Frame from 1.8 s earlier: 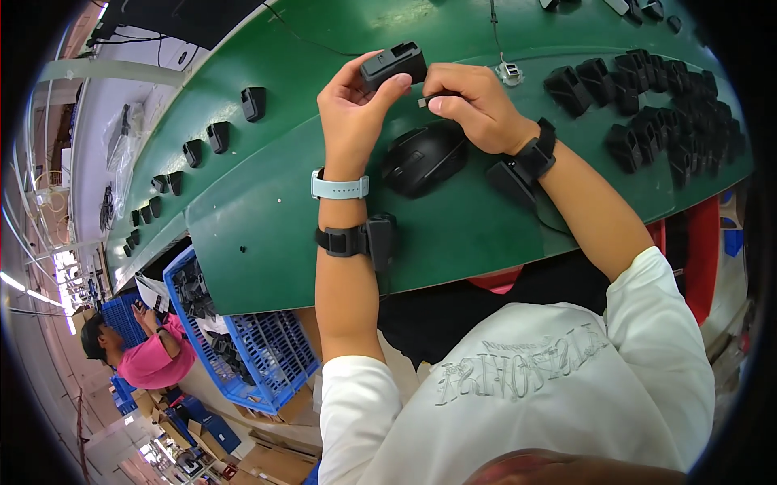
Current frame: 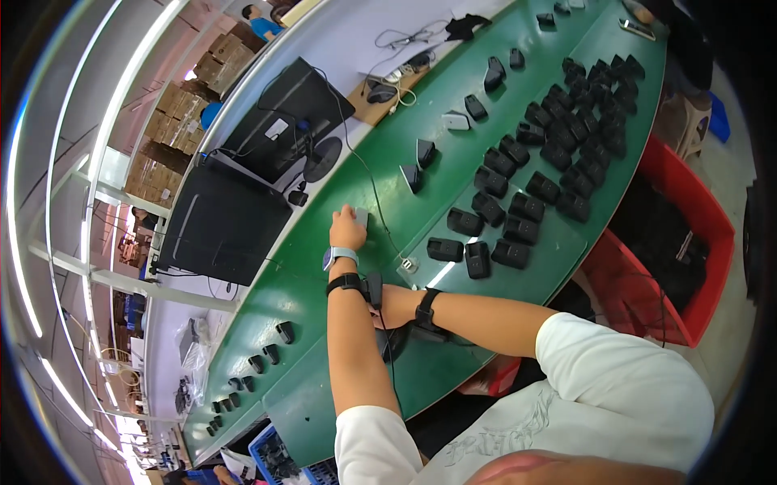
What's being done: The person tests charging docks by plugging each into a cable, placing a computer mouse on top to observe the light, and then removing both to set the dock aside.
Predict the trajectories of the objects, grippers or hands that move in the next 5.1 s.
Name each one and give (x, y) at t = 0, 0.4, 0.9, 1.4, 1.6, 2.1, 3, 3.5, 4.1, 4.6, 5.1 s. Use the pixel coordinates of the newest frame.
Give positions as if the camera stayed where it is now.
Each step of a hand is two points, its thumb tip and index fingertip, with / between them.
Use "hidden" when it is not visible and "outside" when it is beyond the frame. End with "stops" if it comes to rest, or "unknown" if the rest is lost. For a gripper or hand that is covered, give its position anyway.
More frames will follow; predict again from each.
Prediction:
black charging dock: (361, 218) (323, 253) (340, 319) (351, 324) (352, 327) (329, 318) (359, 303) (349, 326) (348, 326) (338, 315) (353, 318)
black computer mouse: (391, 341) (391, 341) (391, 341) (391, 341) (391, 341) (391, 341) (367, 281) (351, 307) (351, 307) (388, 341) (390, 339)
black USB charging cable: hidden (367, 311) (358, 298) (362, 308) (362, 313) (325, 301) (341, 297) (326, 317) (326, 318) (342, 292) (367, 298)
left hand: (361, 222)/(354, 211) (336, 261)/(323, 246) (359, 318)/(339, 300) (372, 330)/(355, 302) (366, 332)/(357, 303) (355, 316)/(335, 300) (364, 307)/(351, 295) (369, 318)/(356, 303) (367, 320)/(356, 304) (347, 310)/(334, 306) (367, 316)/(352, 311)
right hand: (365, 319)/(367, 312) (367, 319)/(370, 314) (362, 299)/(365, 296) (366, 308)/(367, 306) (366, 313)/(368, 310) (367, 319)/(346, 297) (367, 280)/(355, 268) (367, 327)/(339, 288) (365, 326)/(340, 286) (399, 338)/(373, 332) (372, 303)/(365, 298)

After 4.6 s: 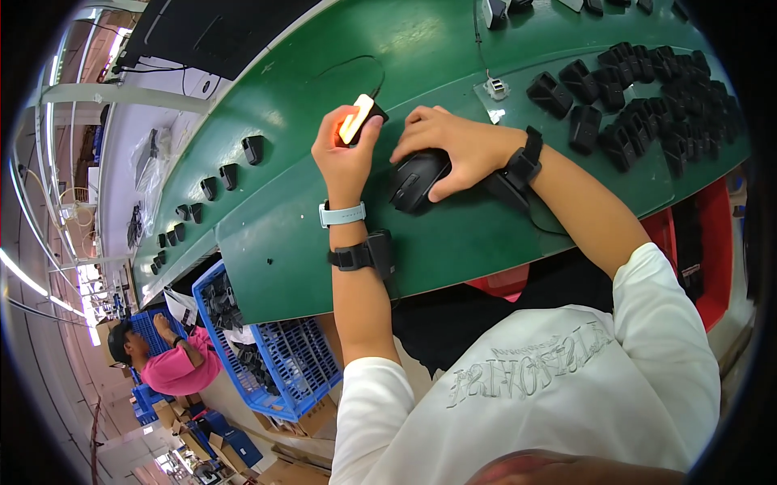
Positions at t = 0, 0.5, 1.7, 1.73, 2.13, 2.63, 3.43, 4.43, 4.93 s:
black charging dock: (361, 121) (384, 130) (385, 134) (384, 131) (363, 127) (263, 127) (258, 140) stops
black charging dock: (494, 13) (494, 13) (494, 13) (494, 13) (494, 13) (494, 13) (426, 6) (395, 132) (394, 122)
black USB charging cable: (376, 92) (414, 109) (420, 119) (420, 115) (404, 113) (403, 102) (397, 103) (400, 117) (408, 101)
left hand: (374, 119)/(355, 108) (403, 135)/(384, 120) (405, 145)/(388, 121) (405, 147)/(388, 120) (377, 147)/(369, 118) (267, 111)/(247, 118) (386, 28)/(382, 7) (385, 153)/(387, 121) (388, 140)/(373, 109)
right hand: (437, 180)/(403, 160) (419, 119)/(410, 109) (419, 125)/(415, 119) (417, 125)/(413, 119) (402, 121)/(401, 119) (390, 108)/(400, 117) (390, 114)/(396, 114) (404, 132)/(405, 125) (403, 118)/(405, 87)

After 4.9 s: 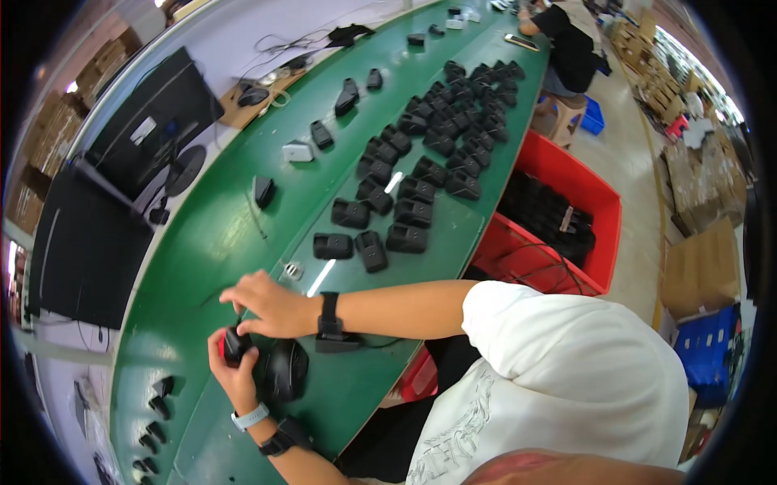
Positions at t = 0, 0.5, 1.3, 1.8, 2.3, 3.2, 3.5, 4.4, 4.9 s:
black charging dock: (236, 346) (205, 349) (237, 324) (244, 351) (230, 346) (208, 338) (232, 344) (238, 342) (239, 342)
black computer mouse: (285, 370) (284, 367) (249, 283) (245, 324) (243, 326) (300, 360) stops
black USB charging cable: (239, 319) (193, 321) (220, 302) (209, 329) (213, 337) (217, 297) (250, 298) (265, 299) (266, 299)
left hand: (247, 351)/(225, 332) (199, 338)/(204, 323) (249, 318)/(228, 303) (263, 326)/(245, 312) (261, 330)/(239, 313) (223, 320)/(218, 314) (249, 320)/(241, 316) (257, 323)/(245, 312) (251, 321)/(248, 305)
right hand: (243, 333)/(231, 310) (305, 367)/(260, 357) (253, 285)/(236, 271) (261, 334)/(227, 300) (262, 345)/(224, 307) (314, 356)/(275, 347) (259, 301)/(247, 289) (268, 305)/(264, 299) (269, 305)/(261, 299)

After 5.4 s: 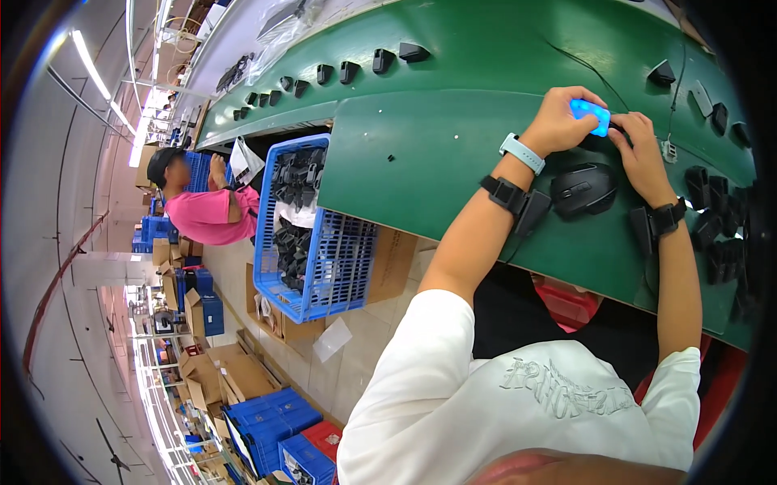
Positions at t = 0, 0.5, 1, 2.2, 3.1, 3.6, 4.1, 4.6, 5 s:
black charging dock: (590, 119) (591, 117) (588, 113) (586, 116) (587, 117) (585, 124) (582, 120) (573, 99) (562, 92)
black USB charging cable: (617, 126) (621, 127) (613, 119) (612, 120) (611, 121) (608, 135) (607, 133) (606, 134) (608, 144)
left hand: (595, 118)/(601, 110) (599, 118)/(607, 108) (597, 126)/(596, 104) (590, 129)/(592, 110) (592, 132)/(591, 110) (588, 140)/(595, 118) (585, 135)/(592, 117) (578, 99)/(578, 79) (563, 88)/(567, 71)
right hand: (615, 133)/(612, 122) (618, 132)/(616, 120) (614, 126)/(610, 120) (611, 126)/(606, 119) (610, 130)/(607, 125) (604, 143)/(603, 135) (602, 140)/(602, 128) (598, 144)/(602, 130) (599, 153)/(603, 145)

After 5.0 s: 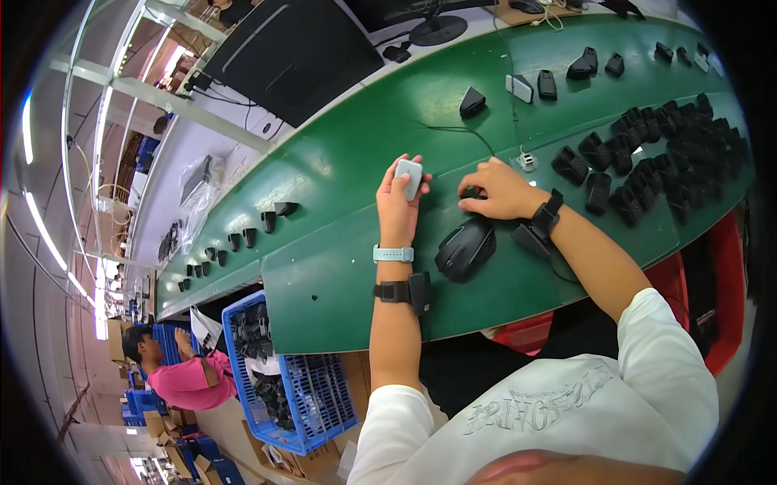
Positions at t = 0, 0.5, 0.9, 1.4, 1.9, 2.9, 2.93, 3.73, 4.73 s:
black charging dock: (408, 178) (381, 179) (387, 180) (388, 181) (377, 183) (303, 188) stops
black charging dock: (472, 103) (472, 103) (472, 103) (472, 103) (472, 103) (434, 92) (414, 97) (323, 170) (455, 180)
black USB charging cable: (467, 194) (467, 191) (466, 190) (466, 191) (462, 190) (464, 190) (462, 190) (468, 186) (453, 172)
left hand: (406, 175)/(407, 155) (379, 174)/(375, 158) (385, 175)/(383, 157) (385, 176)/(384, 158) (372, 175)/(375, 170) (415, 107)/(403, 96) (400, 108)/(385, 97) (323, 171)/(310, 164) (417, 194)/(429, 170)
right hand: (463, 207)/(465, 197) (461, 206)/(463, 195) (462, 205)/(463, 197) (460, 206)/(462, 197) (459, 206)/(460, 197) (460, 203)/(461, 194) (460, 203)/(461, 195) (463, 199)/(465, 191) (463, 170)/(461, 164)

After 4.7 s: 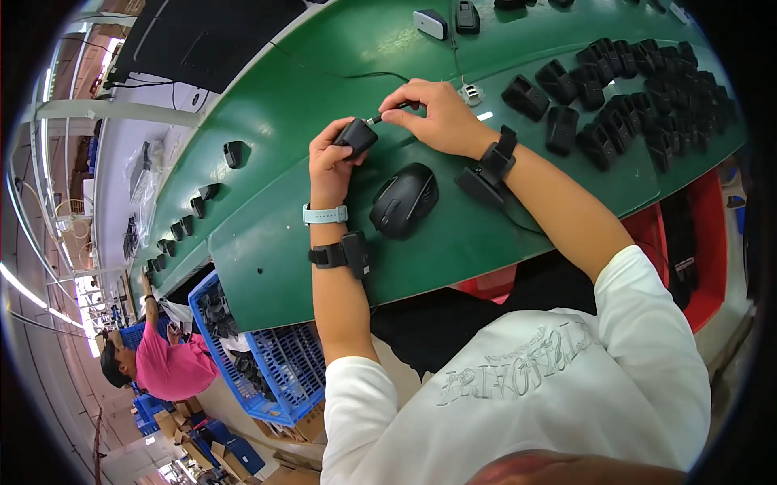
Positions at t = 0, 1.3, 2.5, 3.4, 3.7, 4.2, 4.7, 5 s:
black charging dock: (356, 138) (340, 154) (314, 137) (363, 127) (346, 151) (350, 151) stops
black computer mouse: (404, 200) (404, 200) (398, 204) (388, 103) (370, 122) (370, 133) (370, 134) (374, 122)
black USB charging cable: (379, 118) (396, 117) (319, 99) (346, 118) (316, 133) stops
left hand: (341, 147)/(354, 118) (366, 140)/(373, 121) (315, 123)/(323, 110) (382, 138)/(361, 109) (380, 147)/(364, 113) (376, 147)/(367, 120) (376, 145)/(367, 118) (382, 146)/(370, 122)
right hand: (389, 114)/(387, 107) (401, 116)/(399, 108) (424, 208)/(378, 185) (387, 120)/(383, 73) (381, 158)/(365, 91) (383, 168)/(364, 98) (382, 171)/(363, 100) (381, 162)/(372, 92)

